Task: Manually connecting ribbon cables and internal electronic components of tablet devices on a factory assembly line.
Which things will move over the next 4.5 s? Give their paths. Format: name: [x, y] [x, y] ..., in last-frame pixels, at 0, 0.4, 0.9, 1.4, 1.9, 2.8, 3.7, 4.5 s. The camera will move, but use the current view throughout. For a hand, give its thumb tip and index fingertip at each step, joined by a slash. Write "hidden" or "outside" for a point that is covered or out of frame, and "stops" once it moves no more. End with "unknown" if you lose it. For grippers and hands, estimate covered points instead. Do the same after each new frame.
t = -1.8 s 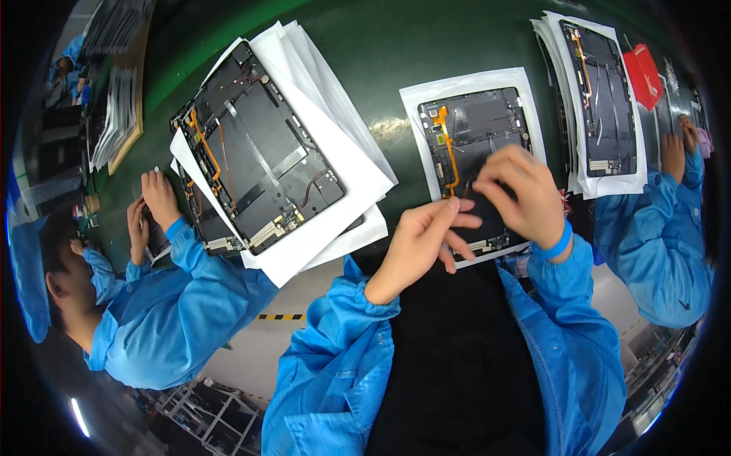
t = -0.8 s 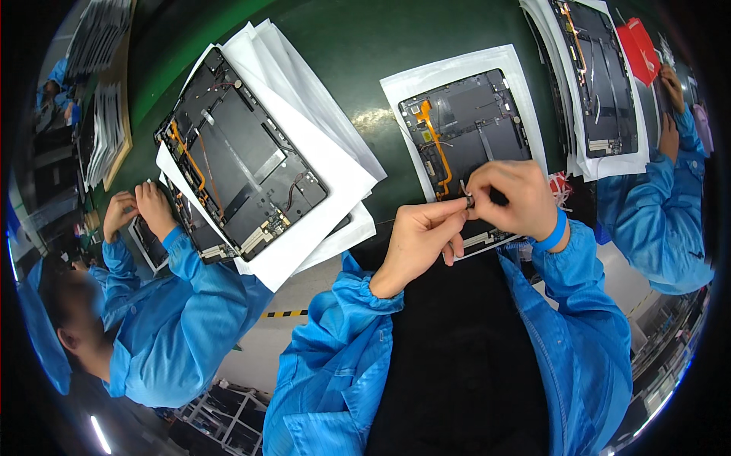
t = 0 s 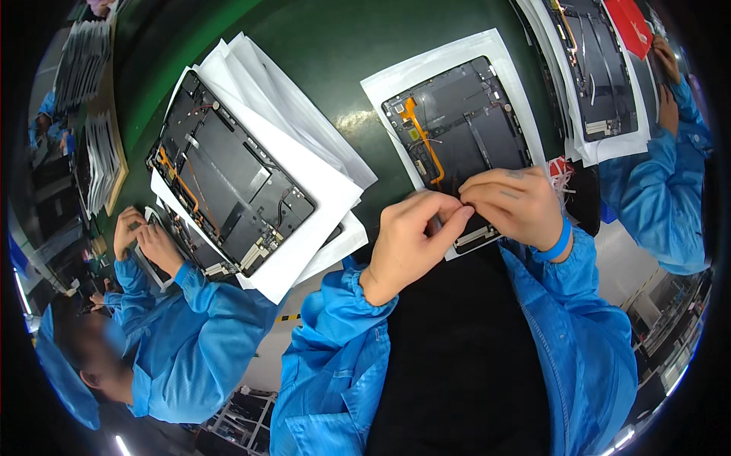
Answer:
thin copper ribbon cable: [461, 204] [454, 167] [453, 165] [453, 162] [452, 151] [426, 159] stops
black ribbon cable: [480, 146] [480, 146] [480, 146] [480, 146] [480, 146] [499, 218] [502, 232] [501, 252]
white adhesive backing strip: hidden hidden hidden hidden hidden [487, 199] [508, 213] hidden
left hand: [461, 211]/[458, 205] [448, 205]/[449, 177] [448, 205]/[454, 174] [455, 184]/[457, 146] [459, 176]/[456, 146] [489, 221]/[495, 206] [483, 247]/[493, 237] [476, 257]/[480, 250]
right hand: [476, 199]/[470, 190] [464, 129]/[463, 122] [462, 126]/[461, 120] [461, 126]/[462, 119] [479, 124]/[482, 113] [507, 206]/[506, 199] [522, 199]/[526, 195] [505, 241]/[504, 235]

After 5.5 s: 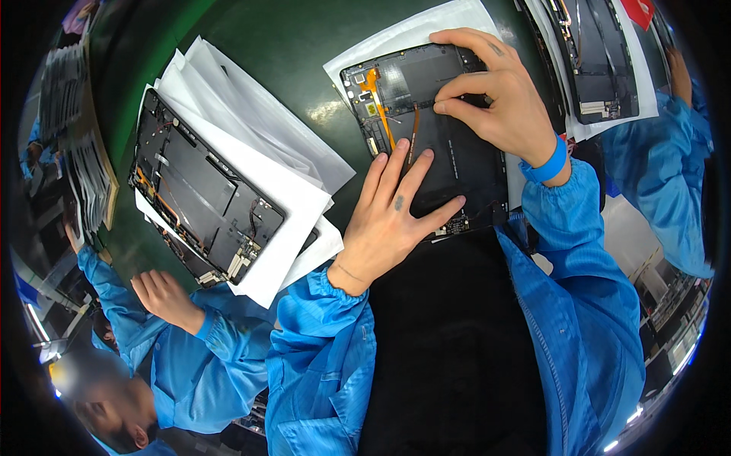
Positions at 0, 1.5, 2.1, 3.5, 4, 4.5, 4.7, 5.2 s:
black tablet chassis with orange cable: [425, 139] [427, 138] [424, 136] [252, 156] [191, 199] [192, 209] stops
black tablet chassis with orange cable: [596, 51] [596, 51] [596, 51] [596, 51] [614, 28] [641, 26] [636, 17] hidden
white protective sheet: [428, 116] [428, 116] [433, 123] [293, 156] [201, 191] [199, 199] stops
white protective sheet: [598, 55] [598, 55] [598, 55] [598, 55] [605, 17] [626, 16] [624, 13] hidden
left hand: [429, 215]/[459, 200] [376, 242]/[381, 260] [395, 193]/[420, 184] [248, 310]/[201, 238] [169, 273]/[151, 261] [530, 216]/[547, 189] [591, 136]/[619, 110] [586, 151]/[586, 92]
right hand: [448, 105]/[446, 96] [445, 95]/[432, 59] [442, 90]/[427, 51] [591, 134]/[599, 123] [625, 122]/[623, 118] [660, 137]/[662, 128] [660, 130]/[659, 121] [666, 156]/[667, 155]

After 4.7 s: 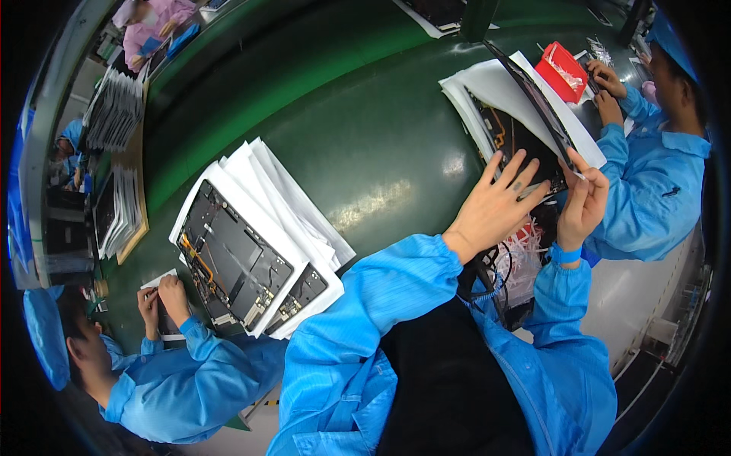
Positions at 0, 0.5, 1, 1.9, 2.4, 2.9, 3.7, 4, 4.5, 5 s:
black tablet chassis with orange cable: [539, 103] [544, 101] [412, 229] stops
white protective sheet: [531, 105] [521, 96] [404, 218] [413, 218] stops
thin copper ribbon cable: [506, 128] [506, 128] [506, 128] [424, 264] stops
left hand: [529, 209]/[544, 180] [526, 221]/[520, 179] [412, 262]/[396, 232] [419, 264]/[429, 263] [422, 280]/[431, 268] [411, 285]/[421, 269] [417, 283]/[422, 278] [418, 285]/[418, 274] [409, 285]/[417, 277] [422, 276]/[417, 266]
right hand: [585, 178]/[582, 171] [576, 189]/[577, 188] [432, 219]/[428, 210] [428, 265]/[423, 253] [428, 265]/[422, 259] [517, 222]/[515, 222] [429, 273]/[423, 263] [426, 265]/[422, 259] [510, 241]/[513, 240] [428, 264]/[423, 255]

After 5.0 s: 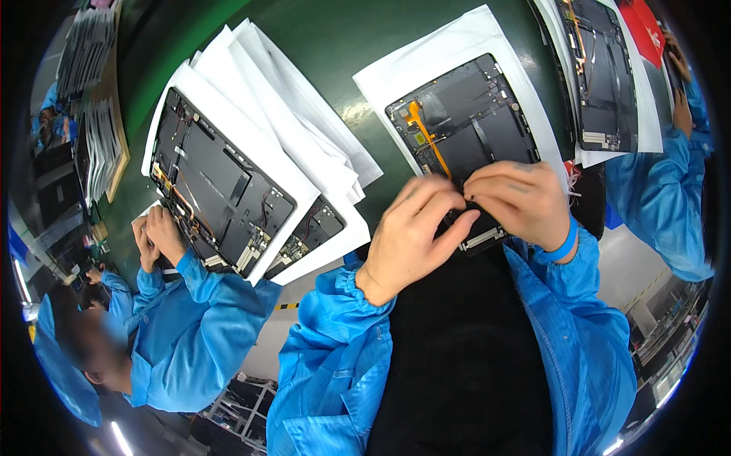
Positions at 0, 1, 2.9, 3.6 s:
thin copper ribbon cable: [466, 202] [461, 163] stops
black ribbon cable: [483, 142] hidden [508, 224] [521, 242]
left hand: [466, 213]/[462, 200] [453, 214]/[462, 180] [494, 219]/[507, 210] [502, 250]/[511, 238]
right hand: [476, 199]/[473, 188] [467, 126]/[472, 123] [504, 232]/[512, 216] [529, 221]/[531, 217]

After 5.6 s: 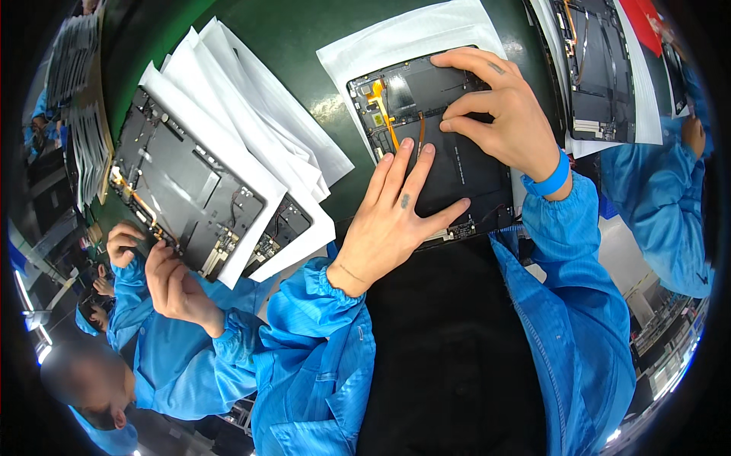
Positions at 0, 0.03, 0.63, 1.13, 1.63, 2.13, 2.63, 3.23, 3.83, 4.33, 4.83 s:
black tablet chassis with orange cable: [432, 145] [432, 144] [433, 143] [433, 141] [447, 173] [197, 181] stops
black tablet chassis with orange cable: [596, 66] [596, 66] [596, 66] [596, 66] [596, 66] [596, 66] [596, 66] [614, 61] [470, 115] [452, 136] [452, 136]
white protective sheet: [424, 120] [424, 120] [424, 120] [428, 114] [437, 157] [192, 167] stops
white protective sheet: [600, 68] [600, 68] [600, 68] [600, 68] [600, 68] [600, 68] [600, 68] [614, 51] [463, 110] [451, 127] [451, 127]
thin copper ribbon cable: hidden hidden hidden hidden [584, 42] [584, 42] [584, 42] [584, 42] [584, 42] [448, 154] [456, 178]
left hand: [426, 213]/[463, 202] [427, 212]/[463, 202] [446, 206]/[464, 171] [396, 230]/[387, 207] [429, 234]/[413, 183] [173, 236]/[157, 224] [328, 246]/[313, 223] [549, 167]/[557, 137] [445, 158]/[430, 114] [410, 193]/[412, 184] [455, 187]/[465, 184]
right hand: [454, 124]/[452, 112] [454, 124]/[452, 112] [448, 107]/[451, 99] [493, 119]/[495, 89] [579, 154]/[572, 138] [588, 154]/[597, 127] [577, 142]/[583, 120] [599, 144]/[609, 143] [538, 156]/[544, 141] [454, 109]/[457, 99] [468, 193]/[469, 181]

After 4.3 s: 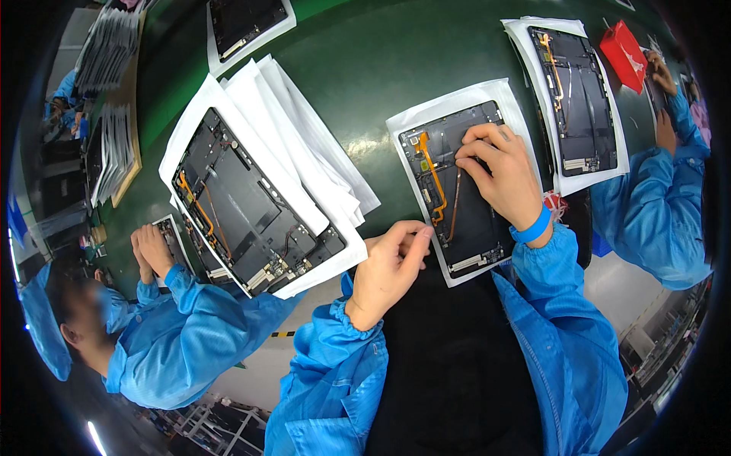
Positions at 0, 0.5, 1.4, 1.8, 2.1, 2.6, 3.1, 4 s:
thin copper ribbon cable: [456, 203] [462, 222] [459, 224] [455, 227] [461, 220] [455, 197] [456, 195] [455, 184]
left hand: [425, 233]/[426, 227] [463, 228]/[471, 227] [452, 243]/[464, 237] [454, 243]/[459, 246] [456, 226]/[453, 216] [445, 233]/[452, 206] [446, 231]/[455, 201] [457, 199]/[459, 169]
right hand: [464, 163]/[467, 155] [475, 232]/[476, 221] [496, 197]/[496, 195] [527, 236]/[509, 217] [469, 216]/[469, 208] [465, 166]/[466, 159] [464, 165]/[464, 157] [481, 156]/[482, 147]

